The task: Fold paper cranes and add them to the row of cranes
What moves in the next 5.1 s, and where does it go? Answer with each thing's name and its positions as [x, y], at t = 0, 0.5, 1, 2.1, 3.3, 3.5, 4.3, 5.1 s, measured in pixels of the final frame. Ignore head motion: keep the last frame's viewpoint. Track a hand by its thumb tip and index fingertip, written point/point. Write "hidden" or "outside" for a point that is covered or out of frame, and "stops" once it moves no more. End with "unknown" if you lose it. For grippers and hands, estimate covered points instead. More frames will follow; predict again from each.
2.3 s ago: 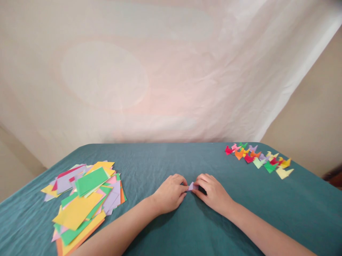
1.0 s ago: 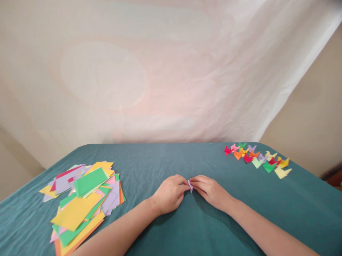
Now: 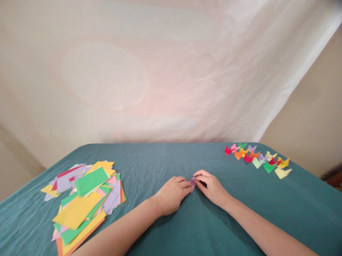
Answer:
left hand: [186, 195]/[197, 190] [185, 193]/[195, 191] [185, 195]/[197, 189] [185, 194]/[196, 185] [187, 196]/[194, 192] [187, 197]/[194, 193] [186, 198]/[194, 192] [186, 189]/[191, 182]
right hand: [196, 181]/[192, 183] [196, 178]/[195, 181] [196, 179]/[195, 177] [200, 188]/[190, 183] [199, 179]/[191, 176] [199, 179]/[192, 175] [201, 187]/[190, 183] [202, 191]/[192, 187]

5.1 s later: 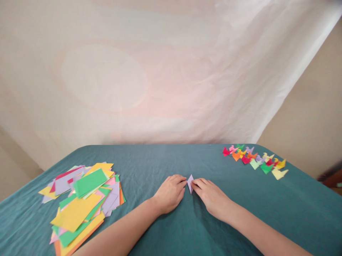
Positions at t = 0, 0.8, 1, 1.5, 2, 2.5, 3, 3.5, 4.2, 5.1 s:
left hand: [185, 190]/[190, 184] [187, 191]/[191, 184] [187, 191]/[191, 184] [187, 192]/[192, 183] [187, 191]/[192, 184] [187, 191]/[193, 183] [187, 192]/[193, 183] [188, 192]/[193, 183] [190, 195]/[196, 183] [190, 198]/[197, 186]
right hand: [201, 192]/[191, 188] [204, 193]/[192, 191] [204, 192]/[194, 192] [202, 191]/[193, 191] [204, 191]/[192, 191] [206, 191]/[192, 189] [204, 192]/[192, 190] [202, 192]/[192, 191] [203, 189]/[193, 191] [207, 185]/[192, 179]

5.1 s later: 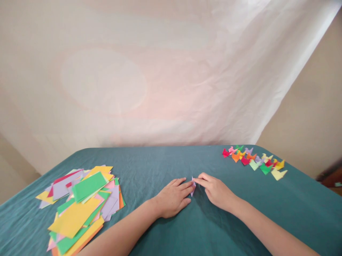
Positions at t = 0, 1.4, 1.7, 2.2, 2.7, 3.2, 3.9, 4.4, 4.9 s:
right hand: [207, 187]/[192, 181] [199, 189]/[193, 185] [198, 187]/[192, 185] [196, 186]/[192, 182] [197, 181]/[191, 177] [201, 180]/[193, 177] [198, 189]/[192, 191] [206, 199]/[191, 192] [216, 196]/[196, 194]

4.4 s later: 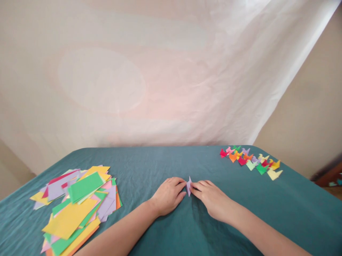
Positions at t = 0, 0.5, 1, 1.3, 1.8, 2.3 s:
left hand: [186, 194]/[190, 186] [189, 203]/[195, 189] [190, 199]/[195, 188] [190, 195]/[194, 189] [191, 191]/[191, 190] [189, 189]/[191, 187]
right hand: [203, 199]/[188, 192] [213, 196]/[193, 194] [209, 195]/[192, 194] stops

